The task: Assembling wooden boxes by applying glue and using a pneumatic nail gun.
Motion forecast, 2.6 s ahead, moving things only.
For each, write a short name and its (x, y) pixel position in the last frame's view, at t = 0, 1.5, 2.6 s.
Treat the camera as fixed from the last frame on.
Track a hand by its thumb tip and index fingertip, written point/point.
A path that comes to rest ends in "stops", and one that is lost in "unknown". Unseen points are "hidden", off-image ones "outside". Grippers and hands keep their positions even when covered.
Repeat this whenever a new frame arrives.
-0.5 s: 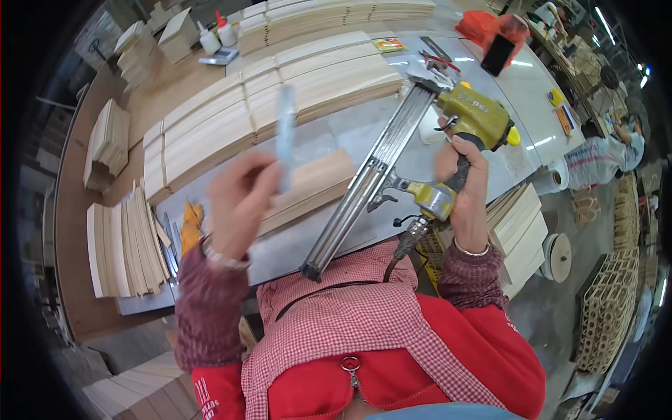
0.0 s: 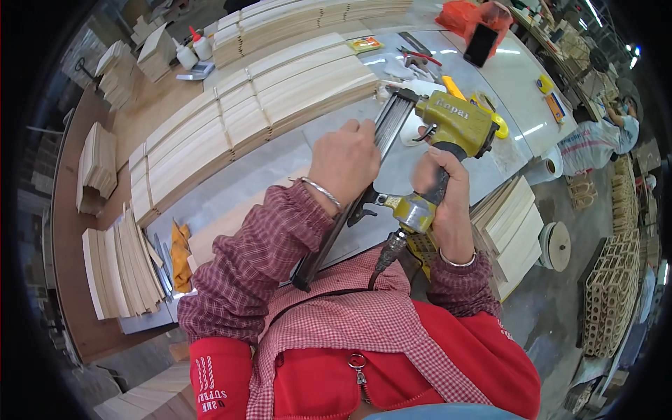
yellow-green pneumatic nail gun: (425, 160) (428, 165) (405, 167)
left hand: (367, 143)/(362, 136) (275, 261)/(277, 234) (212, 300)/(215, 294)
right hand: (433, 154)/(429, 151) (448, 155)/(430, 134) (418, 186)/(425, 157)

